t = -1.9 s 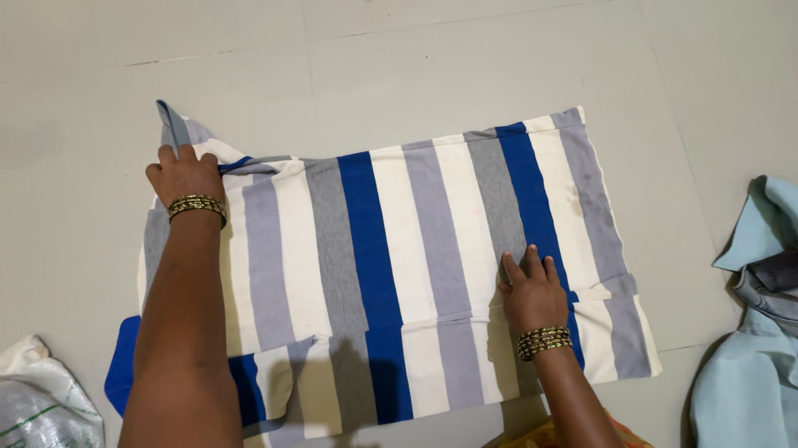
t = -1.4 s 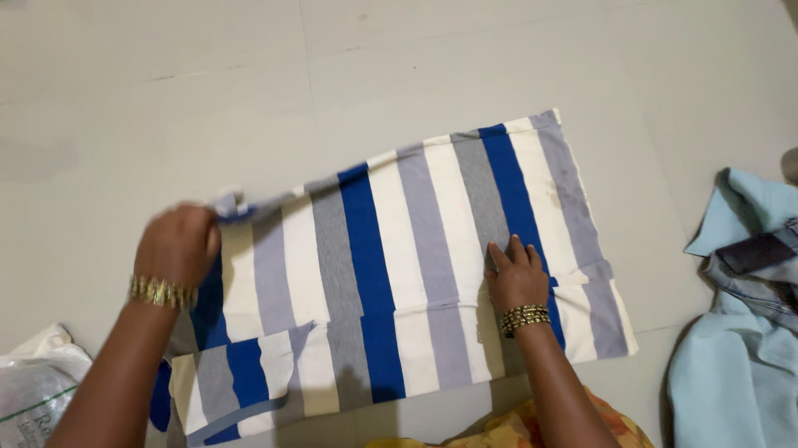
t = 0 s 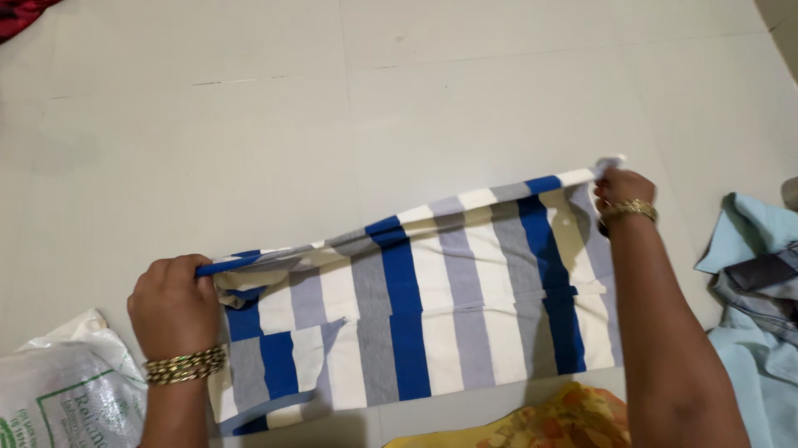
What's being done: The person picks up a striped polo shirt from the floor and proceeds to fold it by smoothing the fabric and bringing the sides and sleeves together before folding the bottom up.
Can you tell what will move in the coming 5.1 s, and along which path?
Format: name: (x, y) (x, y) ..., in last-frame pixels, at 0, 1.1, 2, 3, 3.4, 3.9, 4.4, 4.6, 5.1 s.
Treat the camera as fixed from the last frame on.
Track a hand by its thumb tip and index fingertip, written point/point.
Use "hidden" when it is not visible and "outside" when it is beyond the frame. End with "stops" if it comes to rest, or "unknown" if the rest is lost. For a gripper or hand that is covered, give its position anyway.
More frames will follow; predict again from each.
blue, grey and white striped polo shirt: (418, 299) (428, 307) (408, 310) (424, 304) (403, 313) (415, 308) (416, 306) (419, 306) (414, 310)
left hand: (202, 272)/(203, 269) (211, 267)/(207, 274) (204, 276)/(160, 250) (309, 335)/(317, 314) (271, 337)/(277, 331) (328, 301)/(335, 299) (308, 270)/(273, 242) (231, 275)/(188, 261) (357, 268)/(325, 239)
right hand: (607, 173)/(604, 177) (609, 280)/(625, 276) (600, 243)/(601, 227) (618, 300)/(606, 293) (615, 276)/(611, 277) (560, 267)/(550, 261) (414, 267)/(423, 234) (423, 263)/(437, 229) (424, 269)/(432, 233)

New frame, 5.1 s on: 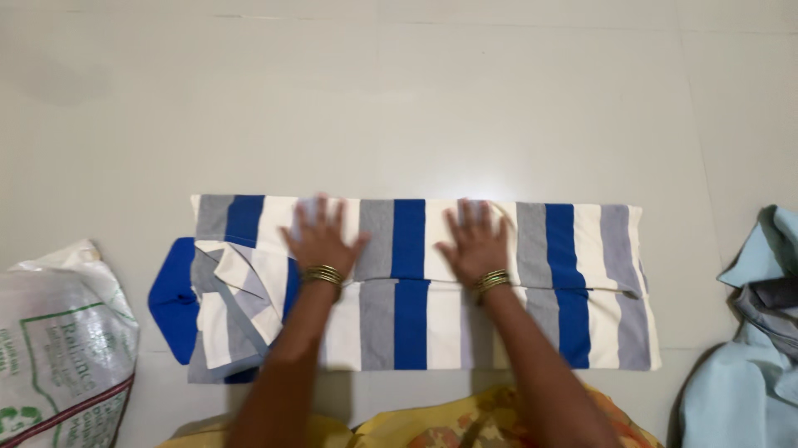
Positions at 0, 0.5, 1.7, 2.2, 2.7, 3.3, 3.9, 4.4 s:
blue, grey and white striped polo shirt: (420, 283) (427, 286) (425, 285) (431, 287) (405, 288) (438, 296) (454, 281) (454, 280)
left hand: (368, 233)/(338, 202) (290, 223)/(257, 196) (283, 216)/(239, 194) (401, 218)/(372, 184) (343, 224)/(312, 194) (297, 273)/(258, 245) (257, 289)/(244, 287) (276, 263)/(269, 258)
right hand: (435, 243)/(448, 208) (573, 234)/(593, 214) (518, 235)/(538, 204) (468, 226)/(490, 198) (473, 234)/(490, 206) (584, 292)/(620, 279) (464, 395)/(451, 355) (467, 397)/(451, 354)

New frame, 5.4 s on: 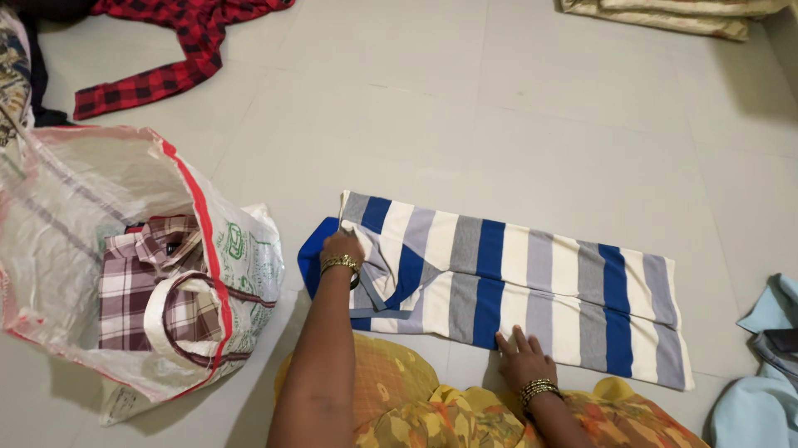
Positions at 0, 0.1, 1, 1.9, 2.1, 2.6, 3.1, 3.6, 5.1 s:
left hand: (357, 245)/(351, 248) (365, 244)/(363, 248) (371, 240)/(362, 249) (352, 266)/(360, 268) (352, 268)/(355, 267) (370, 225)/(354, 205) (358, 243)/(357, 229) (377, 213)/(368, 207) (408, 234)/(381, 207)
right hand: (506, 369)/(499, 334) (490, 355)/(491, 329) (395, 289)/(392, 284) (409, 280)/(404, 276) (410, 280)/(405, 274) (425, 230)/(434, 209) (428, 223)/(426, 211) (426, 237)/(424, 226) (484, 245)/(501, 226)

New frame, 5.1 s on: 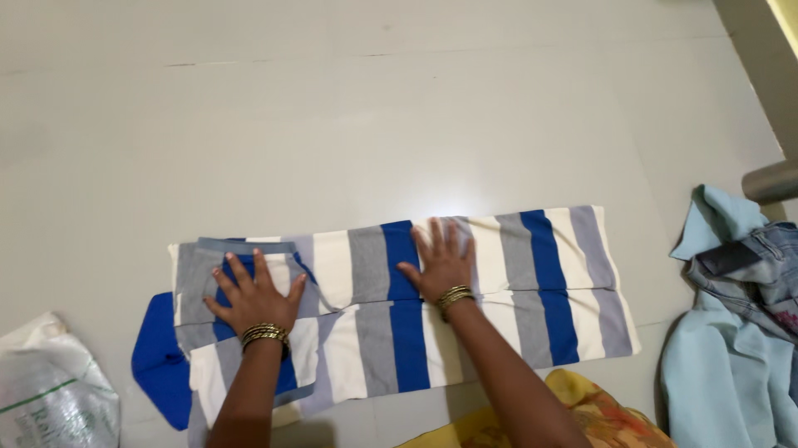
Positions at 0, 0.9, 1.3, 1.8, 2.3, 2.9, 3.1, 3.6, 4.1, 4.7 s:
blue, grey and white striped polo shirt: (411, 301) (412, 304) (420, 303) (417, 286) (417, 301) (399, 307) (398, 308) (402, 305) (415, 307) (413, 306)
left hand: (301, 277)/(255, 251) (327, 293)/(293, 267) (335, 323)/(314, 283) (330, 349)/(300, 298) (290, 286)/(289, 283) (291, 282)/(260, 262) (291, 283)/(262, 263) (292, 282)/(263, 261) (357, 277)/(333, 254) (235, 276)/(188, 266)
right hand: (400, 264)/(415, 229) (452, 284)/(473, 250) (493, 317)/(508, 281) (556, 323)/(587, 289) (535, 277)/(533, 273) (592, 219)/(592, 217) (583, 215)/(593, 215) (598, 201)/(601, 206) (456, 238)/(460, 234) (531, 239)/(555, 214)

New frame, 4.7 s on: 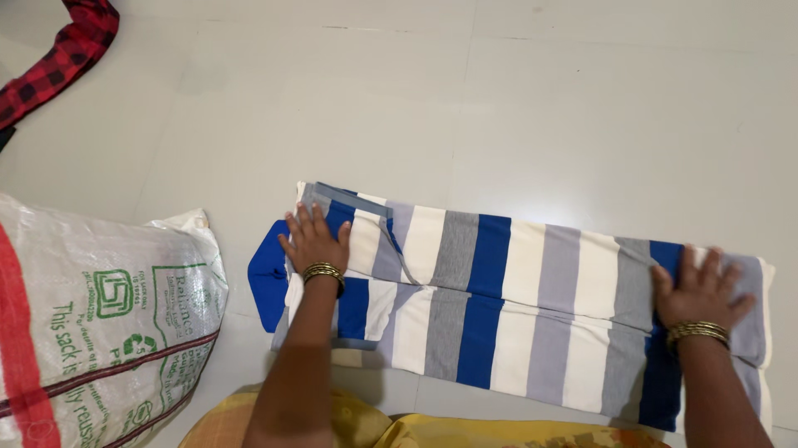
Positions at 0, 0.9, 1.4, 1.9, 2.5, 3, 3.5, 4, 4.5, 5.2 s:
left hand: (346, 224)/(311, 205) (386, 220)/(354, 192) (436, 285)/(410, 249) (494, 346)/(476, 305) (421, 330)/(395, 312) (385, 302)/(342, 300) (370, 297)/(329, 291) (504, 350)/(486, 344) (482, 297)/(472, 291) (479, 258)/(460, 227)
right hand: (655, 268)/(693, 248) (693, 278)/(734, 262) (583, 327)/(610, 297) (495, 339)/(510, 306) (597, 385)/(627, 350) (593, 402)/(620, 357) (635, 393)/(671, 363) (547, 359)/(542, 339) (612, 308)/(617, 300) (618, 275)/(661, 260)

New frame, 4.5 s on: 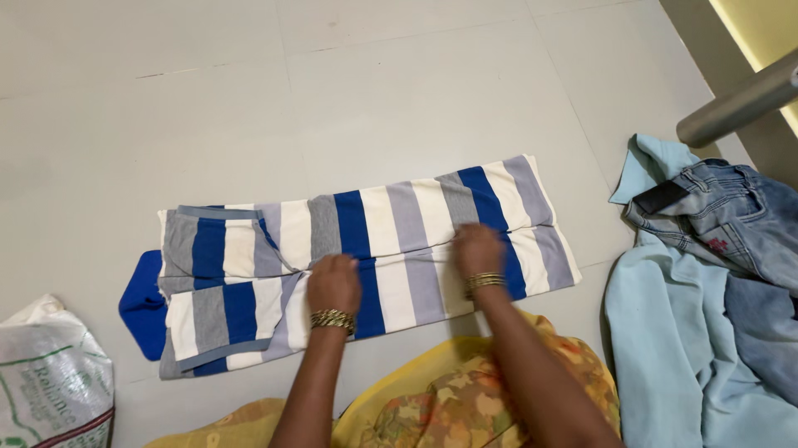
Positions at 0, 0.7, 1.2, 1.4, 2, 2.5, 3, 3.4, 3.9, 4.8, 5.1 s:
blue, grey and white striped polo shirt: (367, 259) (363, 258) (370, 264) (364, 266) (376, 264) (324, 274) (315, 272) (315, 270) (332, 270) (331, 280) (331, 280)
left hand: (355, 264)/(348, 264) (344, 234)/(320, 214) (361, 241)/(335, 216) (356, 249)/(335, 222) (364, 283)/(355, 266) (326, 264)/(343, 263) (330, 259)/(337, 258) (356, 293)/(373, 258) (362, 307)/(374, 307) (378, 240)/(365, 212) (381, 237)/(358, 211)
right hand: (460, 237)/(462, 229) (453, 210)/(478, 189) (490, 211)/(511, 191) (545, 223)/(561, 226) (532, 221)/(540, 220) (365, 261)/(364, 245) (441, 270)/(442, 253) (441, 299)/(456, 285) (457, 264)/(459, 245) (370, 236)/(377, 211) (441, 213)/(455, 192)

